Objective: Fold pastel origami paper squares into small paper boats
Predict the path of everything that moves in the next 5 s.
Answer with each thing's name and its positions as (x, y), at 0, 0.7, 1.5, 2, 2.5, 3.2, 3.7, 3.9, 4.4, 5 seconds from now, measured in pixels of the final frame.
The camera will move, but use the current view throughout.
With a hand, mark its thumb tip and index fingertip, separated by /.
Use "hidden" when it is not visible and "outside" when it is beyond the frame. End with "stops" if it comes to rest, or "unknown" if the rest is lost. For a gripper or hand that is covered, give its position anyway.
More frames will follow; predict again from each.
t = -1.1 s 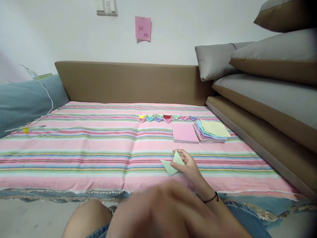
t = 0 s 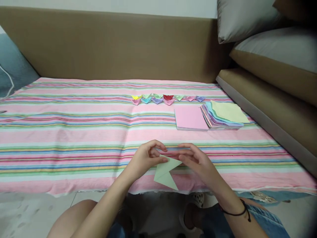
light green folded origami paper: (165, 171) (168, 157) (166, 153) (158, 146) (157, 147) (160, 150) (165, 154) stops
left hand: (170, 158)/(166, 151) (166, 167)/(170, 158) (167, 159)/(160, 161) (154, 150)/(149, 153) (154, 151)/(150, 153) (158, 154)/(151, 154) (164, 162)/(157, 160) stops
right hand: (180, 154)/(178, 149) (181, 151)/(182, 151) (174, 155)/(171, 155) (183, 161)/(180, 167) (181, 172)/(169, 163) (176, 191)/(169, 196) (174, 162)/(171, 153) (170, 161)/(169, 153) (172, 161)/(171, 154) (170, 158)/(169, 157)

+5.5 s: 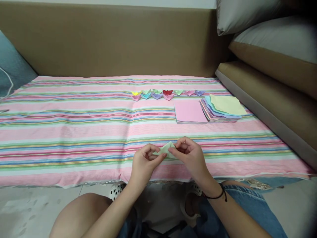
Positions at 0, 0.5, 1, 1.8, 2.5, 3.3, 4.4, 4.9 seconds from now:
light green folded origami paper: (167, 150) (166, 150) (169, 148) (171, 148) (168, 150) (165, 152) (169, 150) (154, 149)
left hand: (167, 154)/(159, 154) (168, 154)/(158, 153) (167, 153)/(154, 150) (166, 151)/(161, 151) (170, 156)/(159, 144) (170, 157)/(158, 143) (165, 152)/(163, 142) (151, 143)/(143, 140)
right hand: (169, 149)/(178, 149) (170, 148)/(173, 148) (173, 145)/(177, 145) (174, 145)/(178, 145) (171, 147)/(175, 146) (169, 149)/(172, 148) (170, 148)/(177, 145) (176, 143)/(174, 142)

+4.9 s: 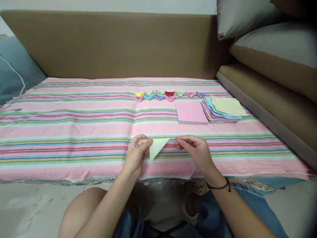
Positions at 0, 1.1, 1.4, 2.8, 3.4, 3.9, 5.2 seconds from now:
light green folded origami paper: (157, 146) (167, 144) (167, 141) (175, 146) (178, 151) (173, 146) (166, 147)
left hand: (154, 140)/(146, 138) (166, 146)/(168, 142) (169, 148)/(168, 141) (169, 148)/(169, 140) (171, 153)/(171, 149) (166, 147)/(165, 146) (165, 146)/(162, 141)
right hand: (177, 140)/(176, 140) (171, 144)/(168, 141) (170, 145)/(168, 142) (173, 145)/(170, 139) (172, 151)/(172, 145) (174, 144)/(170, 144) (171, 148)/(174, 141)

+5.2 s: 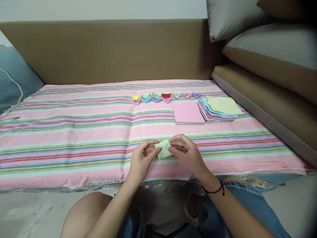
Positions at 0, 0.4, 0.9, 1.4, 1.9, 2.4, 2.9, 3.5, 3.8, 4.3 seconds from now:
light green folded origami paper: (163, 149) (165, 151) (165, 157) (167, 157) (166, 161) (167, 159) (167, 159) (166, 159) (168, 159) (166, 150)
left hand: (162, 148)/(160, 143) (160, 156)/(158, 148) (161, 160)/(160, 160) (164, 156)/(160, 158) (167, 155)/(161, 155) (166, 155)/(160, 156) (166, 154)/(159, 150) (163, 150)/(161, 148) (165, 152)/(162, 151) (161, 150)/(154, 146)
right hand: (168, 150)/(172, 143) (170, 156)/(169, 155) (171, 161)/(172, 162) (171, 157)/(174, 156) (169, 158)/(173, 159) (169, 154)/(170, 155) (169, 154)/(170, 153) (168, 154)/(168, 153) (170, 151)/(170, 155) (170, 153)/(175, 139)

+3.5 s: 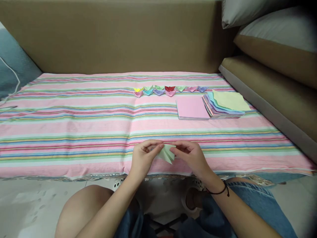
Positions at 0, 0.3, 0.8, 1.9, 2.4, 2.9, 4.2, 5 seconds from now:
light green folded origami paper: (167, 153) (170, 154) (168, 145) (170, 153) (172, 154) (173, 155) (174, 156) (168, 150)
left hand: (165, 145)/(163, 143) (167, 147)/(164, 146) (163, 144)/(155, 140) (168, 150)/(169, 146) (169, 150)/(171, 151) (172, 152)/(166, 143) (174, 152)/(170, 155) (165, 145)/(163, 148)
right hand: (170, 149)/(170, 148) (172, 146)/(172, 150) (172, 148)/(178, 134) (172, 149)/(172, 149) (173, 151)/(173, 151) (172, 149)/(174, 150) (172, 148)/(173, 148) (168, 152)/(172, 139)

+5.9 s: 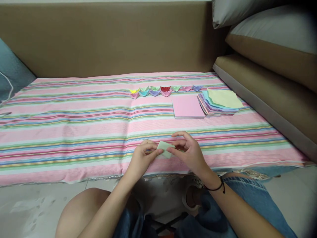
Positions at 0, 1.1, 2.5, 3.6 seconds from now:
light green folded origami paper: (166, 149) (165, 153) (165, 158) (166, 156)
right hand: (168, 149)/(172, 138) (168, 149)/(170, 149) (166, 150)/(168, 152) (169, 148)/(167, 150)

